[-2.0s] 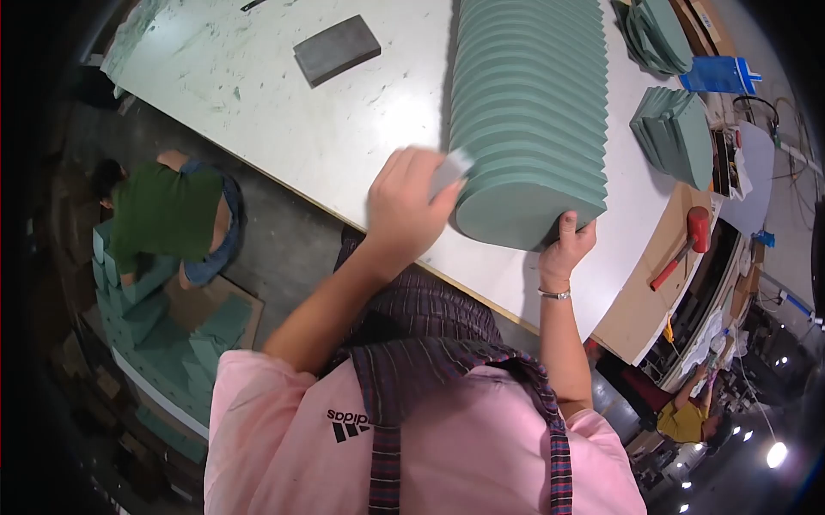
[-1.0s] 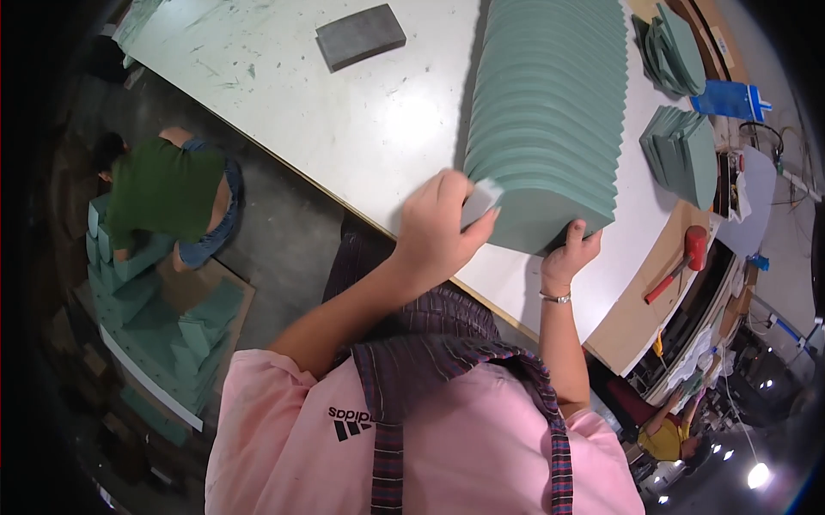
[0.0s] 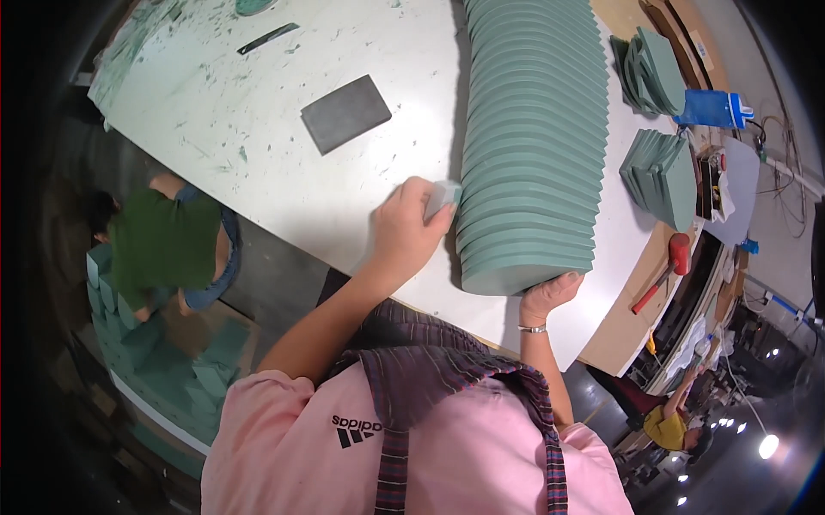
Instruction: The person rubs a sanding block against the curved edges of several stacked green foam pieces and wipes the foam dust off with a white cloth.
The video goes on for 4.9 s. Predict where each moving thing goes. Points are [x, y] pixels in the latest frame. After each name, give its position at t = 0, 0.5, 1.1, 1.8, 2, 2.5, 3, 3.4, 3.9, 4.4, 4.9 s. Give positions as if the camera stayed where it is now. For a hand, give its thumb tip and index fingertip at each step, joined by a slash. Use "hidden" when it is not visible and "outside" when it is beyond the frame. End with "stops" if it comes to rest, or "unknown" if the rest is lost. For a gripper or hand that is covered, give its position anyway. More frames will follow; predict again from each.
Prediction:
light grey sanding block: [443, 198] [425, 164] [399, 162] [450, 140] [523, 130] [599, 137] [582, 128] [580, 121] [599, 101] [598, 100] [461, 82]
long stack of green foam pieces: [536, 122] [530, 132] [542, 109] [542, 109] [544, 112] [527, 122] [525, 122] [518, 120] [504, 110] [503, 105] [498, 104]
left hand: [445, 203]/[434, 191] [431, 167]/[419, 154] [404, 163]/[392, 152] [445, 148]/[454, 120] [498, 127]/[534, 112] [587, 126]/[610, 130] [568, 114]/[599, 120] [570, 110]/[592, 112] [583, 93]/[605, 91] [578, 95]/[604, 90] [469, 93]/[463, 77]
right hand: [578, 273]/[569, 254] [575, 278]/[573, 260] [496, 178]/[487, 174] [588, 285]/[601, 283] [529, 299]/[558, 257] [514, 286]/[535, 248] [516, 287]/[544, 245] [518, 285]/[544, 245] [518, 284]/[538, 242] [517, 285]/[537, 241] [509, 287]/[524, 262]

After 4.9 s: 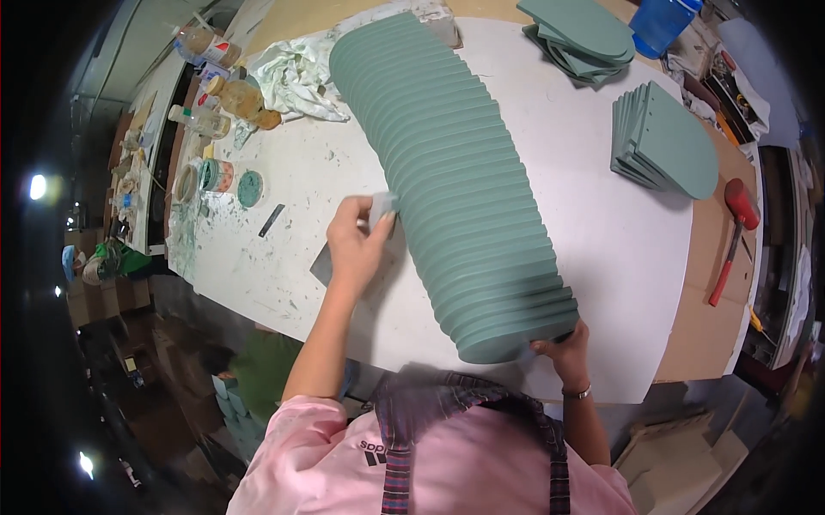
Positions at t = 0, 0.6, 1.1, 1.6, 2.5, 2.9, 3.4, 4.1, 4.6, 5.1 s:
light grey sanding block: [382, 210] [474, 146] [501, 137] [461, 358] [285, 267] [257, 224] [246, 211] [230, 183] [221, 171] [225, 172]
long stack of green foam pieces: [458, 180] [461, 184] [467, 174] [472, 135] stops
left hand: [392, 214]/[382, 204] [463, 155]/[468, 136] [499, 148]/[500, 130] [448, 378]/[460, 340] [221, 191]/[224, 190] [208, 186]/[209, 188] [212, 181]/[215, 179] [210, 180]/[214, 178] [203, 190]/[206, 188] [204, 187]/[205, 185]
right hand: [529, 345]/[545, 314] [529, 342]/[545, 313] [537, 334]/[551, 306] [501, 334]/[480, 322] [286, 266]/[288, 263] [259, 221]/[262, 221] [249, 206]/[251, 208] [233, 179]/[235, 182] [225, 166]/[226, 172] [228, 166]/[228, 173]

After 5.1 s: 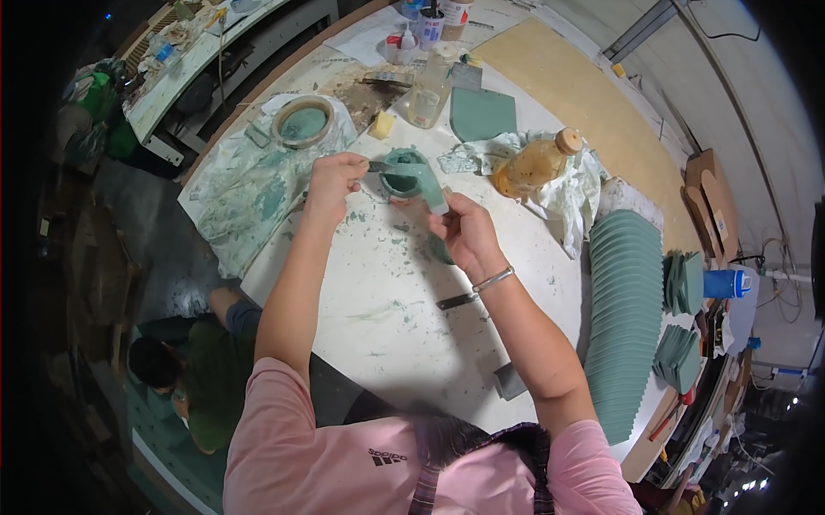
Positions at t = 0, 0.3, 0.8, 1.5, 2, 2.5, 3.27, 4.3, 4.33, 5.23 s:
light grey sanding block: [432, 191] [432, 192] [437, 184] [445, 182] [427, 184] [433, 188] [440, 210] [554, 369] [562, 371] [627, 368]
long stack of green foam pieces: [625, 322] [625, 322] [625, 322] [625, 322] [625, 322] [625, 322] [625, 322] [625, 322] [625, 322] [599, 348]
paste-covered metal spatula: [394, 167] [396, 168] [416, 184] [405, 191] [403, 171] [408, 184] [398, 165] hidden hidden hidden
left hand: [366, 167]/[370, 165] [368, 168]/[371, 164] [393, 202]/[401, 192] [376, 210]/[378, 203] [388, 187]/[389, 183] [390, 200]/[390, 198] [371, 185]/[369, 181] [552, 376]/[559, 352] [561, 378]/[567, 354] [624, 373]/[631, 362]
right hand: [449, 193]/[435, 195] [449, 192]/[438, 197] [452, 186]/[445, 195] [460, 182]/[449, 187] [443, 187]/[431, 192] [449, 189]/[438, 195] [454, 218]/[438, 219] [597, 454]/[615, 436] [599, 454]/[621, 438] [585, 445]/[602, 419]

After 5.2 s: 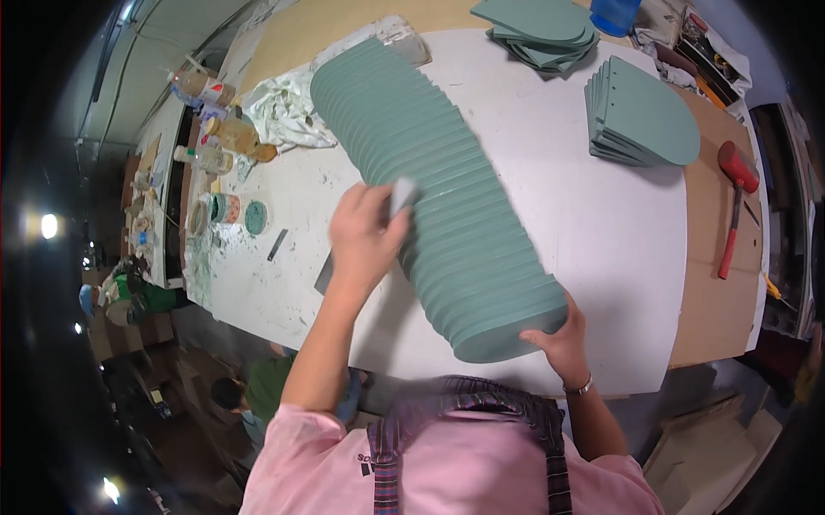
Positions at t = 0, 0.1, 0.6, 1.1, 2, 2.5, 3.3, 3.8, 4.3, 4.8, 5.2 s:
light grey sanding block: [402, 197] [391, 196] [430, 148] [449, 129] [405, 120] [340, 171] [358, 195] [395, 178] [377, 225] [372, 239] [377, 210]
long stack of green foam pieces: [441, 193] [437, 195] [433, 195] [433, 193] [430, 193] [431, 192] [428, 181] [432, 179] [430, 182] stops
left hand: [412, 205]/[402, 186] [409, 200]/[399, 183] [431, 161]/[416, 148] [447, 142]/[431, 131] [419, 129]/[403, 124] [357, 169]/[346, 171] [368, 199]/[358, 204] [398, 189]/[381, 187] [390, 224]/[376, 223] [382, 243]/[372, 232] [376, 223]/[368, 203]
right hand: [522, 335]/[548, 282] [521, 335]/[548, 283] [516, 335]/[548, 282] [518, 336]/[545, 284] [515, 339]/[540, 287] [518, 340]/[541, 285] [525, 339]/[547, 300] [528, 333]/[551, 298] stops

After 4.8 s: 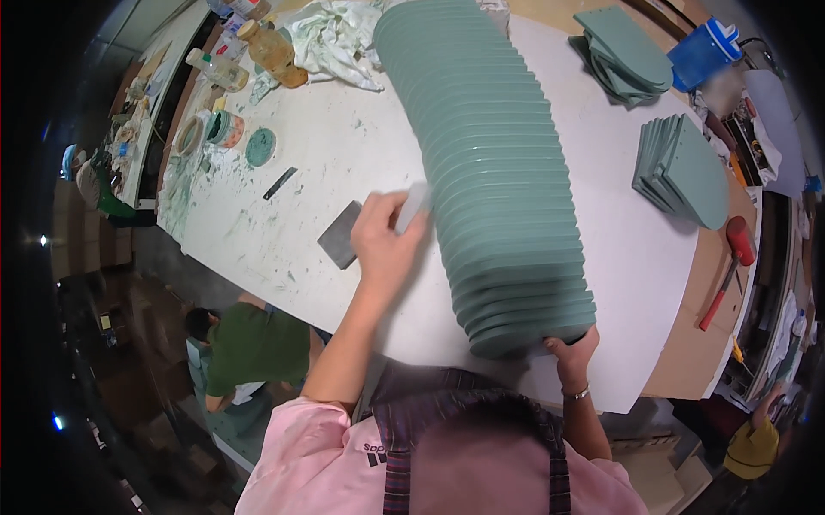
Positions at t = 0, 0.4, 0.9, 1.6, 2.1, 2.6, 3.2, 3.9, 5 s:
light grey sanding block: [412, 206] [442, 179] [442, 198] [431, 200] [415, 198] [441, 225] [425, 246] [423, 231] [445, 268]
long stack of green foam pieces: [495, 170] [495, 170] [503, 174] [500, 175] [501, 176] [508, 181] [507, 184] [509, 186] [513, 185]
left hand: [423, 213]/[414, 198] [434, 192]/[434, 167] [428, 213]/[428, 190] [423, 217]/[422, 193] [411, 209]/[410, 192] [440, 233]/[429, 220] [439, 249]/[425, 243] [430, 241]/[419, 229] [441, 275]/[432, 262]

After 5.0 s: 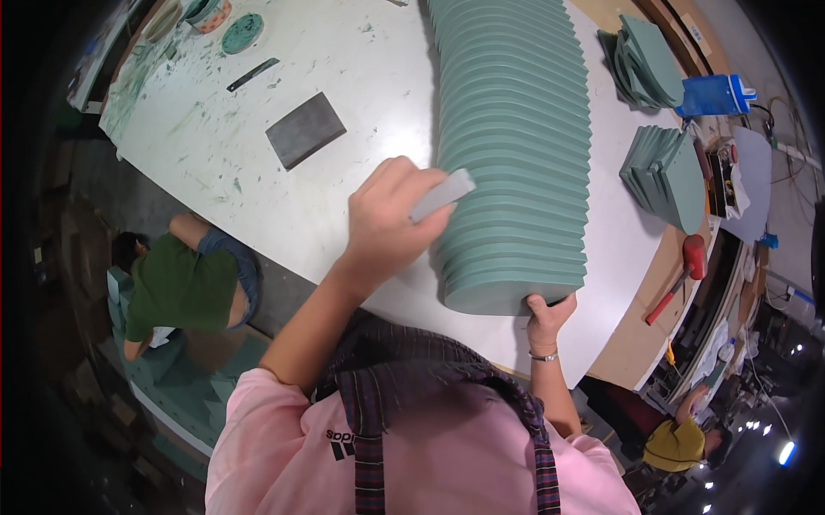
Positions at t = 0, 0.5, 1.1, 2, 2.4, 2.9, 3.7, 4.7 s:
light grey sanding block: [442, 196] [428, 213] [415, 185] [478, 129] [507, 119] [435, 157] [456, 204] [409, 211]
left hand: [434, 204]/[431, 185] [431, 219]/[432, 199] [414, 186]/[414, 170] [459, 139]/[470, 120] [486, 128]/[500, 107] [434, 168]/[436, 144] [446, 209]/[452, 187] [406, 216]/[414, 192]

